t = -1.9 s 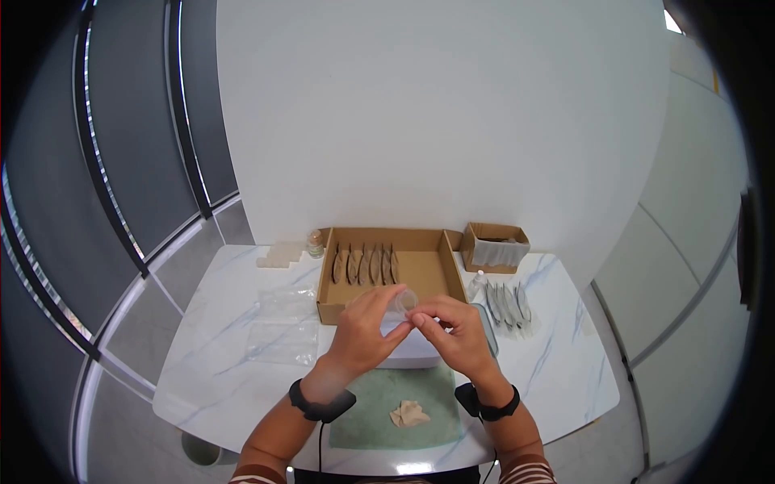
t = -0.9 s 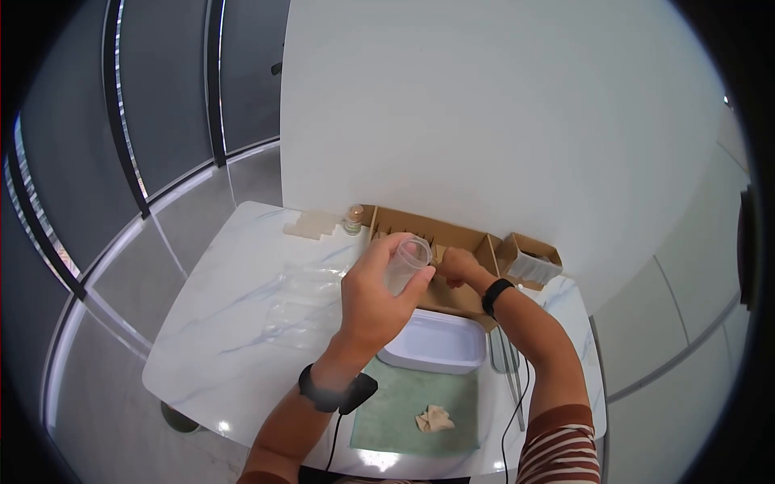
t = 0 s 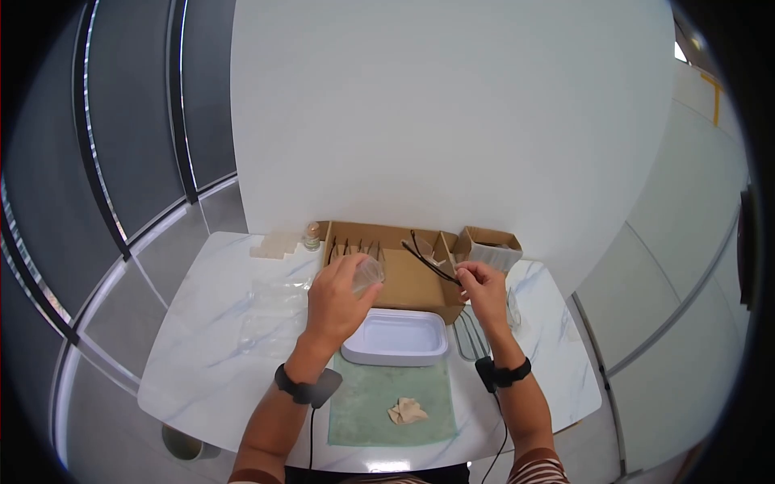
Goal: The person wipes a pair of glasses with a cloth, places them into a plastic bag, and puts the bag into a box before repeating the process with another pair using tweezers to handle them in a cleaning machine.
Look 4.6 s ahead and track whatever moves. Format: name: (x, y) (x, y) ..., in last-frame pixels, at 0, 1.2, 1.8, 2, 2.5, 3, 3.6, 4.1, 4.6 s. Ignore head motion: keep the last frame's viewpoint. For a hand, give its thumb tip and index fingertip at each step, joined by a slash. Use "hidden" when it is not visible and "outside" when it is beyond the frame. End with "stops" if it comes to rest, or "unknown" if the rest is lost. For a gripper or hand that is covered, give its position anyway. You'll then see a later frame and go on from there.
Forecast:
clear plastic bag: (364, 276) (401, 301) (414, 323) (421, 327) (429, 332) (426, 332) (426, 341) (425, 336) (437, 324)
dark-framed glasses: (431, 261) (424, 306) (438, 323) (442, 326) (434, 331) (422, 336) (430, 345) (429, 341) (438, 331)
left hand: (374, 285)/(364, 259) (406, 317)/(404, 291) (416, 321)/(415, 313) (424, 324)/(421, 320) (420, 314)/(422, 309) (410, 304)/(415, 300) (425, 318)/(424, 312) (417, 310)/(420, 309) (426, 315)/(427, 298)
right hand: (460, 269)/(456, 268) (449, 295)/(448, 292) (457, 294)/(456, 290) (455, 298)/(458, 289) (444, 305)/(447, 292) (441, 314)/(441, 294) (433, 320)/(436, 315) (442, 313)/(443, 313) (468, 298)/(462, 303)

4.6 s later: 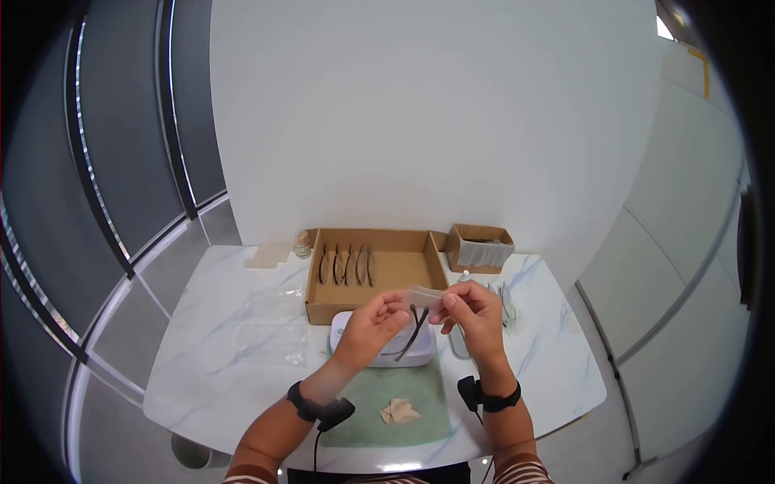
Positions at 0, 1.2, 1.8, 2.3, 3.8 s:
clear plastic bag: (409, 324) (525, 329) (522, 299) (513, 299) (513, 302)
dark-framed glasses: (413, 332) (525, 334) (521, 300) (512, 299) (511, 302)
left hand: (404, 316)/(407, 299) (512, 331)/(511, 311) (531, 347)/(528, 343) (533, 344)/(528, 346) (264, 314)/(248, 320)
right hand: (445, 297)/(440, 302) (548, 350)/(550, 352) (533, 310)/(533, 313) (526, 313)/(525, 319) (308, 339)/(314, 340)

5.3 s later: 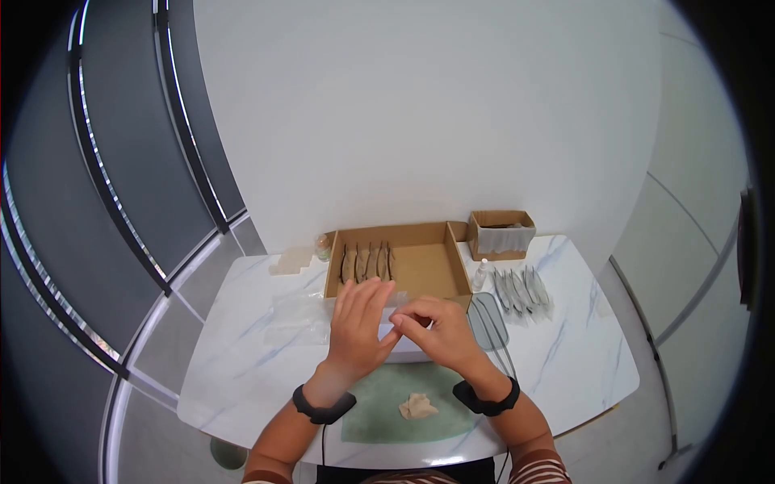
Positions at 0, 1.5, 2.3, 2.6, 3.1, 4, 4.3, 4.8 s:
clear plastic bag: (389, 315) (391, 306) (363, 283) (330, 267) (332, 266) (342, 272) (361, 282) (364, 286)
dark-framed glasses: (390, 261) (390, 261) (390, 261) (390, 261) (398, 259) (414, 255) (431, 237) (416, 277)
left hand: (398, 321)/(391, 286) (407, 314)/(394, 282) (373, 288)/(361, 266) (339, 269)/(325, 252) (338, 271)/(323, 251) (349, 276)/(337, 258) (365, 288)/(356, 268) (368, 293)/(361, 272)
right hand: (395, 321)/(397, 319) (400, 317)/(397, 308) (425, 286)/(424, 277) (411, 275)/(419, 274) (391, 270)/(404, 274) (427, 249)/(434, 257) (455, 243)/(457, 249) (455, 265)/(454, 271)

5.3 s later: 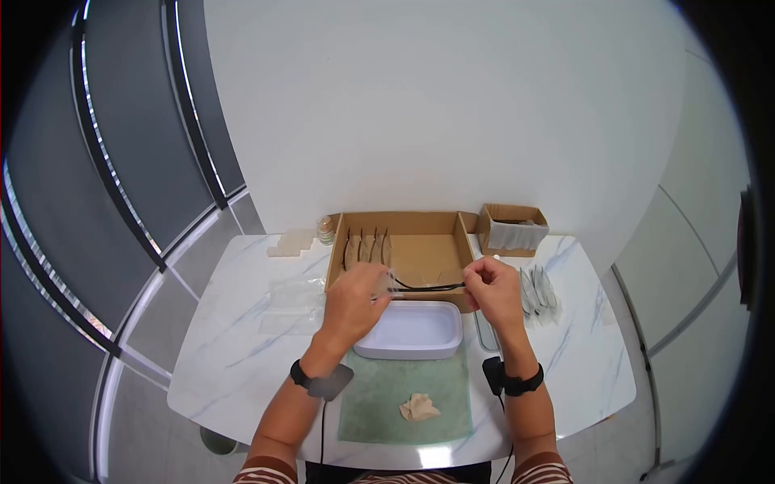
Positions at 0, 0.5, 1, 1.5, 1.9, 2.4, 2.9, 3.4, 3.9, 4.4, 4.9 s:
clear plastic bag: (380, 286) (405, 296) (415, 307) (413, 331) (406, 328) (420, 336) (412, 343) (414, 354) (488, 352) (534, 385) (584, 306)
dark-framed glasses: (427, 284) (429, 297) (417, 313) (420, 333) (407, 332) (431, 338) (422, 345) (424, 357) (493, 359) (533, 388) (581, 308)
left hand: (387, 295)/(383, 270) (414, 311)/(408, 284) (429, 316)/(418, 291) (418, 305)/(421, 302) (400, 299)/(405, 292) (414, 307)/(416, 302) (414, 304)/(414, 305) (422, 311)/(424, 307) (464, 369)/(470, 354) (515, 377)/(516, 368) (575, 323)/(577, 305)
right hand: (466, 271)/(465, 278) (460, 274)/(460, 279) (429, 293)/(431, 293) (435, 295)/(435, 293) (432, 302)/(433, 282) (428, 308)/(429, 302) (432, 305)/(437, 304) (437, 325)/(439, 318) (531, 338)/(531, 325) (533, 400)/(536, 382) (590, 323)/(590, 322)

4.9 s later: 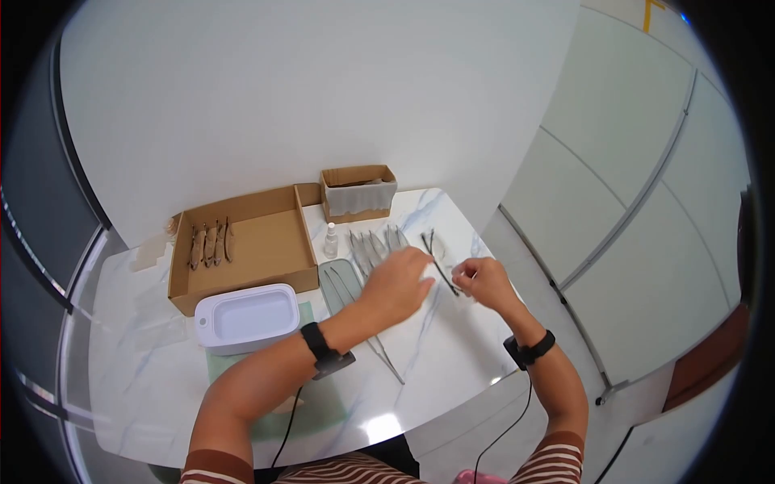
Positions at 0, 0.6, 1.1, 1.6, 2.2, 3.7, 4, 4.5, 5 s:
clear plastic bag: (442, 263) (442, 243) (423, 289) (401, 319) (392, 323) stops
dark-framed glasses: (438, 265) (439, 245) (420, 293) (397, 322) (388, 324) stops
clear plastic bag: (160, 335) (160, 335) (160, 335) (160, 335) (160, 335) (173, 337) (155, 325) (193, 277) (204, 250)
left hand: (428, 285)/(427, 264) (440, 327)/(436, 310) (429, 362)/(425, 346) (393, 383)/(384, 370) (387, 386)/(376, 372) (165, 353)/(164, 350) (150, 347)/(147, 349) (201, 297)/(192, 296) (144, 263)/(151, 247)
right hand: (456, 280)/(457, 278) (452, 257)/(452, 258) (439, 306)/(439, 297) (414, 338)/(413, 325) (398, 341)/(408, 328) (164, 360)/(175, 358) (182, 345)/(189, 339) (221, 304)/(225, 289) (239, 271)/(236, 272)

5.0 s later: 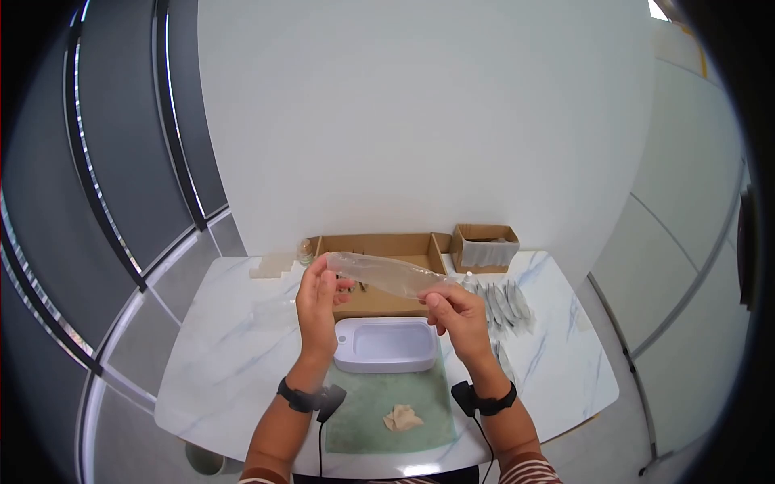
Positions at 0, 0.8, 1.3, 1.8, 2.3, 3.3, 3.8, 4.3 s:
clear plastic bag: (387, 275) (381, 287) (396, 302) (399, 312) (399, 312) (316, 265) (333, 272) (358, 289)
dark-framed glasses: (362, 267) (362, 267) (362, 267) (362, 267) (362, 267) (363, 280) (384, 275) (416, 269)
left hand: (325, 273)/(327, 261) (330, 273)/(338, 279) (402, 327)/(390, 278) (404, 328)/(397, 294) (401, 324)/(397, 293) (318, 276)/(307, 262) (334, 284)/(324, 269) (357, 303)/(349, 287)
right hand: (430, 297)/(420, 298) (432, 293)/(413, 298) (422, 301)/(410, 306) (410, 312)/(401, 312) (411, 311)/(402, 312) (366, 281)/(382, 285) (388, 272)/(393, 282) (443, 269)/(441, 274)

